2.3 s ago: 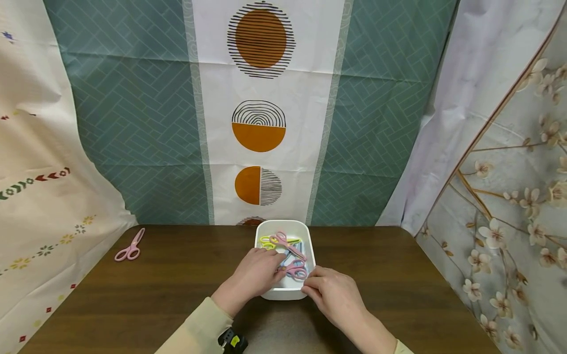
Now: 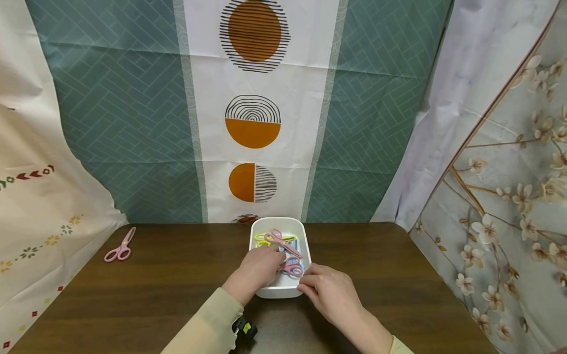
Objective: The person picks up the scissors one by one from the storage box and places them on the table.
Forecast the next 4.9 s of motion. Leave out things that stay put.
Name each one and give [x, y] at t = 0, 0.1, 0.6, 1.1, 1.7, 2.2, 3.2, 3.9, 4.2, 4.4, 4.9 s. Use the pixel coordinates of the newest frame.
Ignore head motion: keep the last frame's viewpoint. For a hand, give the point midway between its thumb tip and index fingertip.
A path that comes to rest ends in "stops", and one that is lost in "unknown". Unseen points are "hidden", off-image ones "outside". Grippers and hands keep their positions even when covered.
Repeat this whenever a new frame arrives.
pink scissors: [286, 267] [286, 267] [285, 271] [286, 269] [288, 266] [289, 262] [291, 252] [279, 252] [267, 253] [258, 253] [243, 256]
left hand: [277, 268] [276, 269] [276, 273] [276, 272] [281, 269] [281, 269] [284, 258] [272, 257] [263, 255] [255, 257] [239, 261]

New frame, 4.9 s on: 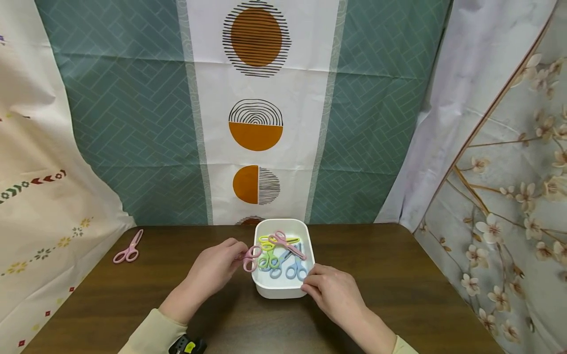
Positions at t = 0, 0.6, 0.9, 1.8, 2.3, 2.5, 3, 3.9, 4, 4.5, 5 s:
pink scissors: [247, 257] [234, 259] [229, 262] [220, 274] [218, 276] [215, 278] [221, 283] [213, 268] [213, 268] [211, 266] [208, 266]
left hand: [243, 262] [230, 264] [224, 267] [215, 274] [214, 276] [212, 277] [217, 275] [225, 293] [224, 293] [221, 292] [217, 293]

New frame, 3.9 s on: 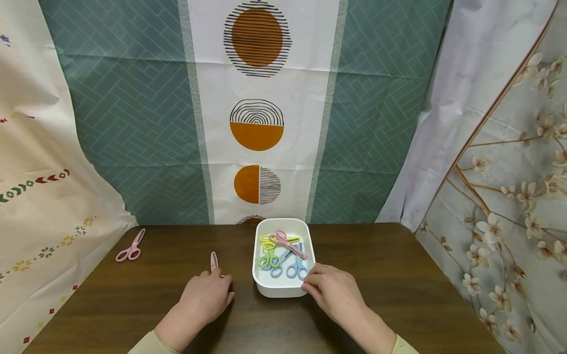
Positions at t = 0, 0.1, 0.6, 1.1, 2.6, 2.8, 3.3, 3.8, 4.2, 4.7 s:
pink scissors: [214, 266] [214, 267] [212, 265] [209, 265] [201, 263] [201, 263] [201, 263] [198, 261] [196, 258] [192, 255]
left hand: [226, 291] [225, 292] [221, 291] [218, 292] [210, 287] [210, 287] [209, 289] [206, 281] [203, 278] [198, 275]

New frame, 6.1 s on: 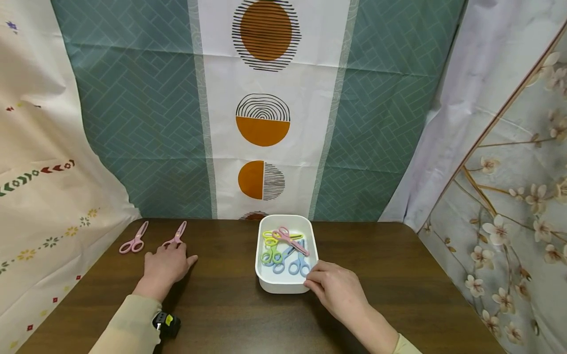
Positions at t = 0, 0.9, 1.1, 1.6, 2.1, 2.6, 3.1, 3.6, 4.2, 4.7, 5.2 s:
pink scissors: [176, 237] [166, 235] [165, 236] [162, 236] stops
left hand: [186, 254] [176, 250] [175, 251] [173, 251] [171, 251] [170, 250] [170, 250] [171, 248] [182, 242] [201, 238] [222, 237]

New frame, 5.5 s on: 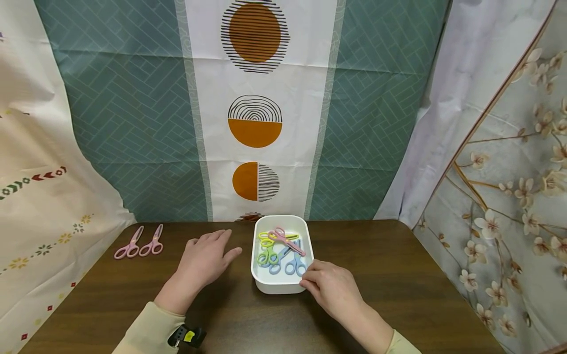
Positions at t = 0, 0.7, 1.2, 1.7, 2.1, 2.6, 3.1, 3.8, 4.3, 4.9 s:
left hand: [231, 242] [265, 254] [280, 258] [281, 265] [278, 267] [272, 269] [273, 264] [269, 262] [270, 260] [269, 258]

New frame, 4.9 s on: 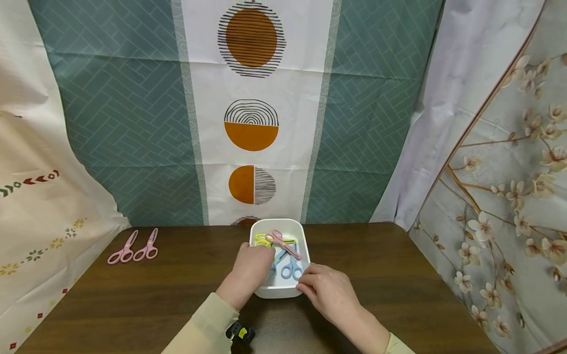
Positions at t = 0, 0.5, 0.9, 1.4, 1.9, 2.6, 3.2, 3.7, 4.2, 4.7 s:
light green scissors: hidden hidden [269, 251] [255, 242] [231, 242] [206, 255] [202, 256] stops
left hand: [265, 261] [266, 261] [262, 260] [247, 254] [224, 255] [200, 263] [197, 271] [204, 277] [209, 284] [210, 283]

